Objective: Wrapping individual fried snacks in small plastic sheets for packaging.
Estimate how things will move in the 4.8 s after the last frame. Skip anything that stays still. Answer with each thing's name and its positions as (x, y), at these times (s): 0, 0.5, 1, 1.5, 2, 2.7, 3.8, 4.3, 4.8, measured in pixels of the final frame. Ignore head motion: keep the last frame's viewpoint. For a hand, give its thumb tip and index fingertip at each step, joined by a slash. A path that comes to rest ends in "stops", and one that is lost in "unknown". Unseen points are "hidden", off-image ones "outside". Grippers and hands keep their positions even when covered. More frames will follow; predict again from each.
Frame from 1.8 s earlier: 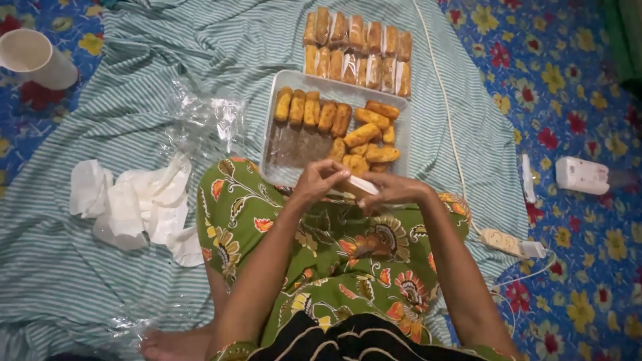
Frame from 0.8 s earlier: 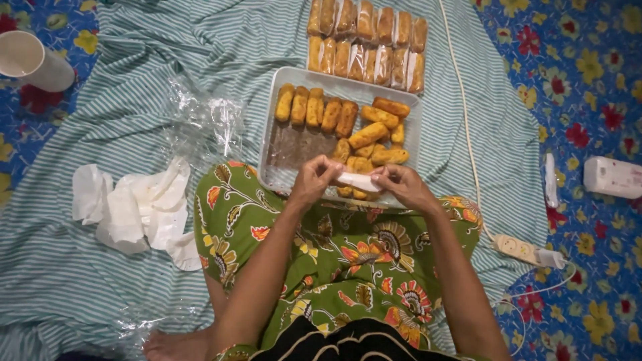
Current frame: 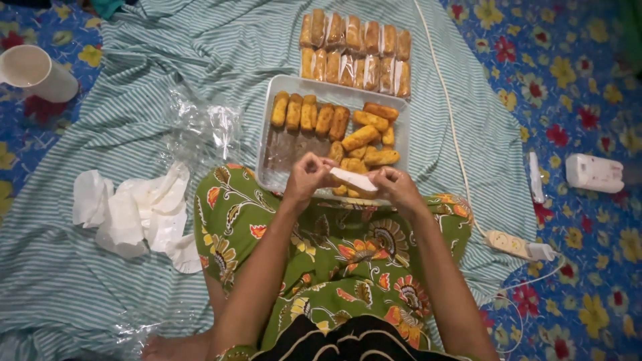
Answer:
fried snack roll in clear plastic with white paper strip: (353, 180) (349, 186) (344, 185) (343, 181) (341, 173) (350, 184) stops
left hand: (334, 168)/(326, 172) (347, 205)/(349, 163) (350, 203)/(348, 172) (349, 195)/(347, 165) (344, 184)/(341, 158) (356, 200)/(356, 179) (323, 158)/(319, 169) (332, 169)/(335, 151) (336, 171)/(344, 159)
right hand: (368, 178)/(376, 186) (365, 183)/(373, 188) (360, 181)/(367, 189) (356, 173)/(362, 182) (371, 175)/(370, 189) (348, 210)/(349, 169) (342, 216)/(348, 188) (336, 213)/(344, 179) (341, 214)/(352, 179)

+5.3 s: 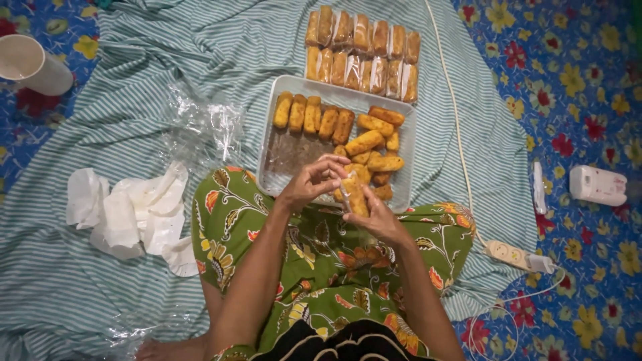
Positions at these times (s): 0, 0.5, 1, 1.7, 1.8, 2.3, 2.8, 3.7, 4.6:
fried snack roll in clear plastic with white paper strip: (354, 196) (354, 204) (357, 213) (357, 209) (357, 206) (359, 200) (358, 197) (358, 213) (358, 205)
left hand: (341, 183)/(347, 174) (340, 196)/(341, 188) (340, 206)/(342, 201) (343, 197)/(345, 189) (344, 193)/(345, 187) (348, 185)/(349, 182) (345, 185)/(348, 177) (345, 200)/(348, 191) (346, 190)/(347, 181)
right hand: (344, 226)/(353, 187) (347, 235)/(353, 200) (350, 247)/(355, 209) (350, 240)/(354, 207) (350, 237)/(355, 204) (350, 230)/(353, 200) (347, 226)/(350, 195) (350, 243)/(353, 211) (346, 236)/(350, 203)

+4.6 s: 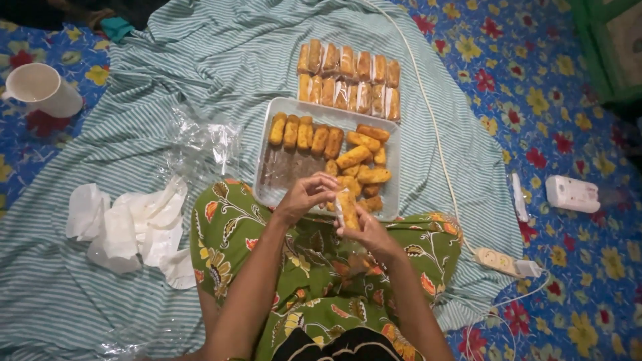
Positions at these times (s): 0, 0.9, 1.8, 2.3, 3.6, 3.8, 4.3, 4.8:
fried snack roll in clear plastic with white paper strip: (347, 211) (348, 206) (348, 210) (390, 167) (376, 163) (378, 164) (379, 169) (378, 174)
left hand: (335, 196)/(337, 188) (339, 192)/(342, 186) (331, 187)/(328, 189) (326, 181)/(325, 183) (334, 182)/(334, 177) (335, 184)/(336, 168) (338, 185)/(341, 171) (347, 193)/(346, 175)
right hand: (337, 240)/(340, 210) (339, 232)/(342, 205) (339, 242)/(343, 213) (383, 192)/(389, 163) (360, 185)/(376, 158) (358, 187)/(381, 160) (352, 191)/(383, 166) (350, 194)/(383, 169)

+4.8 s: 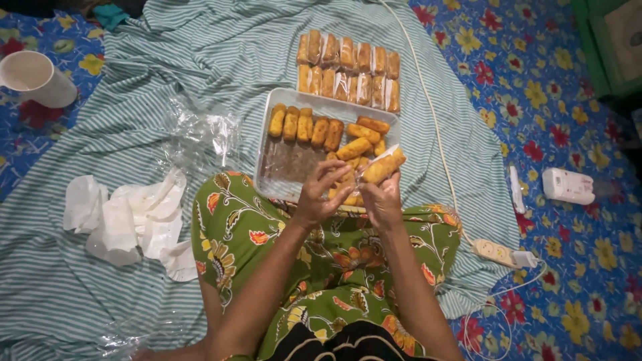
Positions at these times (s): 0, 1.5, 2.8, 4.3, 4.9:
fried snack roll in clear plastic with white paper strip: (383, 166) (390, 161) (401, 167) (388, 186) (391, 205)
left hand: (352, 185)/(351, 167) (358, 192)/(351, 194) (347, 191)/(342, 197) (335, 194)/(333, 192) (345, 213)/(337, 207)
right hand: (354, 186)/(387, 161) (364, 176)/(392, 159) (370, 185)/(406, 166) (368, 207)/(393, 173) (377, 230)/(391, 200)

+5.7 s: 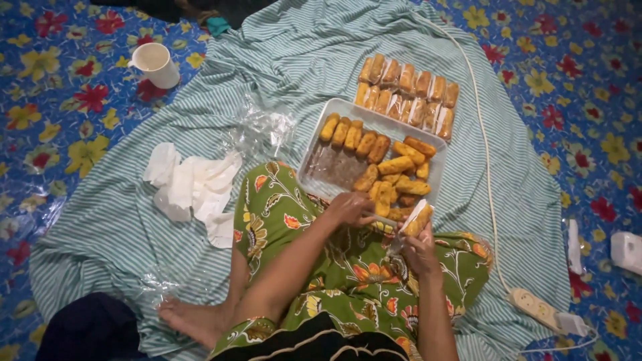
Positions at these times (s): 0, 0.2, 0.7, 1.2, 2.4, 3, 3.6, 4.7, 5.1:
fried snack roll in clear plastic with white paper strip: (416, 220) (417, 219) (418, 217) (418, 212) (420, 220) (421, 217) (421, 199) (387, 194) (375, 202)
left hand: (374, 221)/(369, 214) (373, 222)/(370, 214) (369, 222)/(369, 214) (366, 222)/(367, 215) (362, 226)/(366, 220) (369, 226)/(371, 225) (379, 204)/(378, 200) (378, 194)/(380, 178) (371, 182)/(371, 164)
right hand: (399, 238)/(418, 213) (399, 239)/(418, 215) (400, 238)/(419, 214) (400, 233)/(418, 209) (403, 241)/(422, 217) (404, 239)/(422, 214) (402, 224)/(422, 194) (371, 228)/(399, 183) (362, 237)/(388, 189)

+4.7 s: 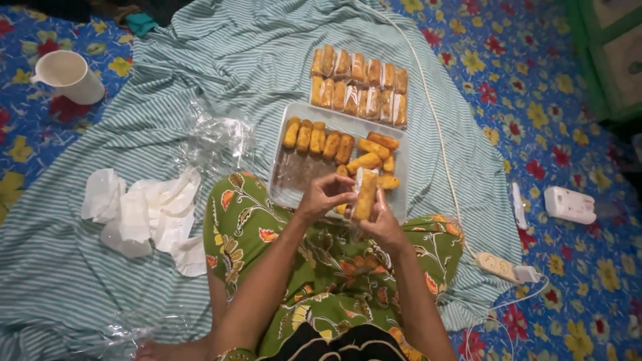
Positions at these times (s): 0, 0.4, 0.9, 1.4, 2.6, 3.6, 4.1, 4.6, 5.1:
fried snack roll in clear plastic with white paper strip: (364, 196) (354, 206) (351, 207) (350, 208) (355, 207) (355, 213) (356, 208) (358, 212) (354, 213)
left hand: (356, 198)/(354, 181) (347, 187)/(344, 169) (346, 182)/(346, 179) (344, 178)/(343, 181) (352, 187)/(352, 181) (352, 192)/(350, 189) (350, 176)/(351, 182) (357, 188)/(359, 188) (353, 189)/(346, 189)
right hand: (353, 231)/(373, 182) (346, 242)/(363, 189) (346, 244)/(357, 192) (347, 241)/(356, 194) (351, 248)/(362, 197) (352, 250)/(359, 201) (354, 248)/(360, 200) (355, 243)/(359, 198) (352, 242)/(358, 199)

